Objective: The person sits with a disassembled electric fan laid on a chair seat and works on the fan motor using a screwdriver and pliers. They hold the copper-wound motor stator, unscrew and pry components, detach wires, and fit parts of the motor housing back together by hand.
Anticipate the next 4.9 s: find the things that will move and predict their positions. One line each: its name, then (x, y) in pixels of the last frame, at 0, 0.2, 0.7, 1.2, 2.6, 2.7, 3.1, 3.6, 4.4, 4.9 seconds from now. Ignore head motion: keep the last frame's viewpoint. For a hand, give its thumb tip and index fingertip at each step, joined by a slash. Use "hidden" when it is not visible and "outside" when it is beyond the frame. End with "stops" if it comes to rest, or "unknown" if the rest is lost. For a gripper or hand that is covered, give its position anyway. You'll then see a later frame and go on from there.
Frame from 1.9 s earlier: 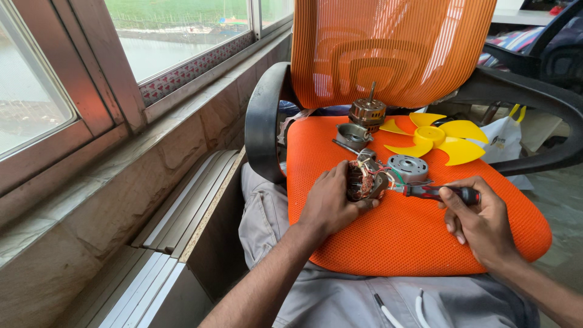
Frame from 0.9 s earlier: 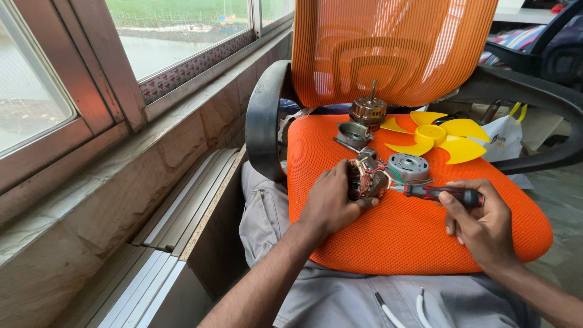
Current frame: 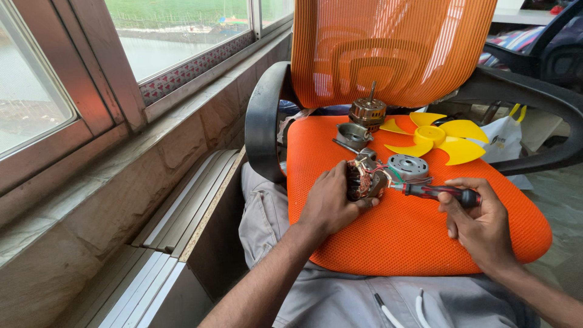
right hand: (445, 199)/(451, 187) (444, 199)/(449, 189) (448, 196)/(448, 192) (447, 196)/(448, 193) (445, 197)/(448, 198) (445, 196)/(446, 200) (447, 195)/(446, 200) (449, 195)/(446, 191) stops

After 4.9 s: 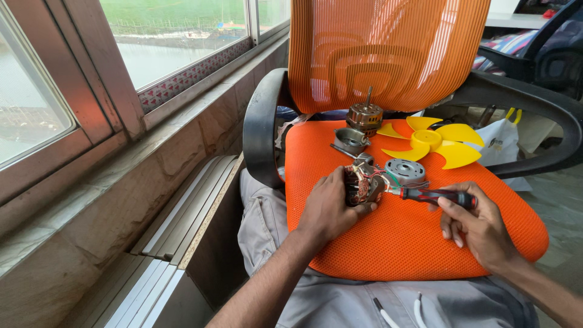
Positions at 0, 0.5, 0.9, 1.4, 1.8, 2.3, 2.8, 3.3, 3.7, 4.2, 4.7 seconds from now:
red and black screwdriver: (427, 196) (427, 195) (451, 184) (428, 177) (442, 176) (430, 177) stops
copper-wound motor stator: (362, 184) (361, 183) (363, 184) (363, 187) (362, 188) (362, 187) (362, 185) (357, 182) (336, 163) (339, 165) (345, 170)
metal rotor with shaft: (363, 159) (363, 159) (363, 159) (363, 159) (363, 159) (363, 159) (361, 161) (381, 142) (393, 161) (370, 168) (372, 170)
left hand: (377, 208)/(346, 176) (376, 208)/(345, 174) (376, 207)/(346, 175) (375, 210)/(346, 176) (372, 210)/(345, 177) (372, 210)/(345, 176) (373, 207)/(345, 173) (374, 200)/(353, 168) (349, 173)/(336, 154) (347, 177)/(338, 159) (356, 185)/(339, 160)
right hand: (448, 199)/(444, 200) (448, 193)/(445, 205) (478, 184)/(471, 186) (439, 190)/(450, 182) (449, 187)/(460, 177) (382, 163)/(387, 147) (353, 172)/(348, 148) (374, 137)/(375, 128) (396, 159)/(390, 148) (370, 178)/(371, 158) (378, 174)/(381, 164)

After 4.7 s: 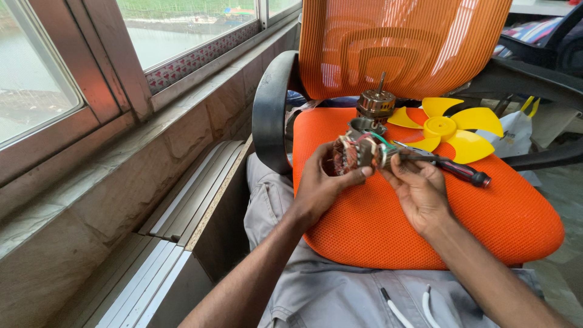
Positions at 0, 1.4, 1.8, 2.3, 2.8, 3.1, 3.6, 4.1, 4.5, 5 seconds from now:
metal rotor with shaft: (384, 156) (375, 164) (371, 161) (368, 170) (370, 170) (373, 172) (374, 171) (369, 170) (373, 171) (375, 174)
left hand: (368, 171)/(350, 146) (364, 162)/(362, 157) (359, 158)/(355, 158) (360, 164)/(349, 152) (361, 165)/(355, 152) (363, 167)/(356, 154) (364, 167)/(357, 152) (360, 161)/(355, 153) (363, 164)/(358, 153) (366, 168)/(365, 155)
right hand: (391, 161)/(395, 150) (388, 169)/(389, 156) (387, 165)/(389, 160) (374, 177)/(374, 178) (373, 178)/(370, 169) (376, 178)/(373, 183) (376, 179)/(374, 175) (374, 178)/(372, 179) (374, 178)/(372, 179) (380, 177)/(380, 187)

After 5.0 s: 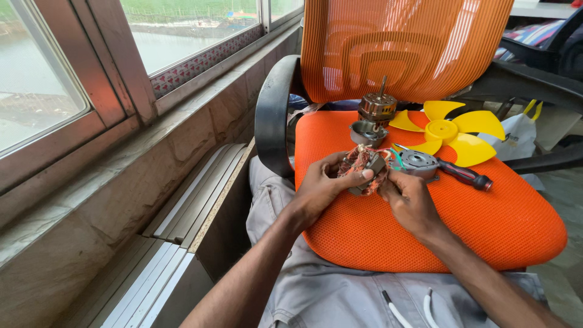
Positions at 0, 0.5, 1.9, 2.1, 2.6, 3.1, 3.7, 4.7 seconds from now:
copper-wound motor stator: (364, 169) (369, 164) (349, 168) (351, 170) (352, 169) (362, 172) (356, 167) (380, 141)
metal rotor with shaft: (376, 178) (383, 174) (373, 177) (374, 177) (377, 179) (368, 180) (364, 171) (390, 150)
left hand: (368, 173)/(367, 159) (374, 157)/(361, 176) (336, 174)/(352, 149) (335, 176)/(352, 151) (340, 184)/(353, 148) (348, 181)/(367, 153) (349, 178)/(359, 149) (371, 151)/(368, 122)
right hand: (381, 181)/(381, 191) (384, 181)/(382, 173) (389, 185)/(393, 178) (390, 186)/(393, 179) (390, 183)/(392, 181) (380, 181)/(376, 190) (374, 177)/(372, 181) (401, 160)/(402, 151)

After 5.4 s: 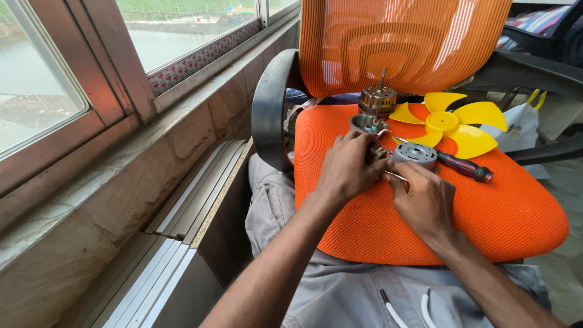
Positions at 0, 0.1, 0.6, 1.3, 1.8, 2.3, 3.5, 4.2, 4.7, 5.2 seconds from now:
copper-wound motor stator: (375, 156) (376, 157) (378, 150) (369, 152) (375, 156) (359, 159) (368, 168) (370, 171) stops
metal rotor with shaft: (384, 170) (383, 171) (387, 159) (382, 157) (385, 160) (367, 162) (372, 165) (372, 169) stops
left hand: (390, 162)/(373, 141) (389, 159)/(376, 141) (386, 125)/(375, 126) (380, 168)/(355, 146) (386, 172)/(355, 156) (363, 165)/(340, 153) (362, 164)/(360, 163) (363, 172)/(359, 170) (363, 174)/(358, 171) (368, 181)/(353, 166)
right hand: (387, 175)/(391, 165) (388, 175)/(392, 165) (400, 167)/(395, 159) (392, 165)/(390, 164) (393, 167)/(390, 164) (404, 155)/(393, 156) (384, 167)/(374, 163) (380, 173)/(371, 164) (382, 174)/(373, 165) (383, 177)/(378, 162)

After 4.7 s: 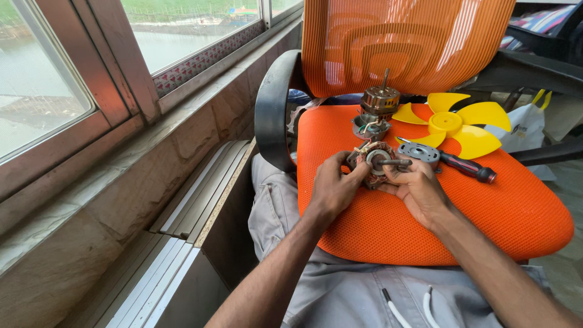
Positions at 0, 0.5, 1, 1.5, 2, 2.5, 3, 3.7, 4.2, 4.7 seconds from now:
copper-wound motor stator: (374, 164) (372, 166) (362, 157) (359, 154) (357, 156) (353, 155) (353, 155) (364, 162) (364, 163) (370, 166)
metal rotor with shaft: (378, 162) (376, 164) (374, 163) (396, 165) (402, 177) (403, 181) (406, 197) (396, 175) (385, 171) (380, 171)
left hand: (366, 165)/(360, 163) (371, 173)/(354, 158) (373, 173)/(340, 151) (369, 170)/(340, 151) (363, 169)/(338, 151) (359, 165)/(334, 153) (360, 167)/(334, 152) (372, 179)/(343, 154) (376, 183)/(346, 155) (378, 181)/(352, 159)
right hand: (386, 165)/(376, 157) (387, 169)/(381, 153) (380, 174)/(383, 154) (422, 156)/(416, 158) (421, 154)/(405, 159) (402, 176)/(395, 174) (418, 175)/(383, 194) (393, 185)/(389, 178) (384, 184)/(392, 163) (387, 183)/(391, 172)

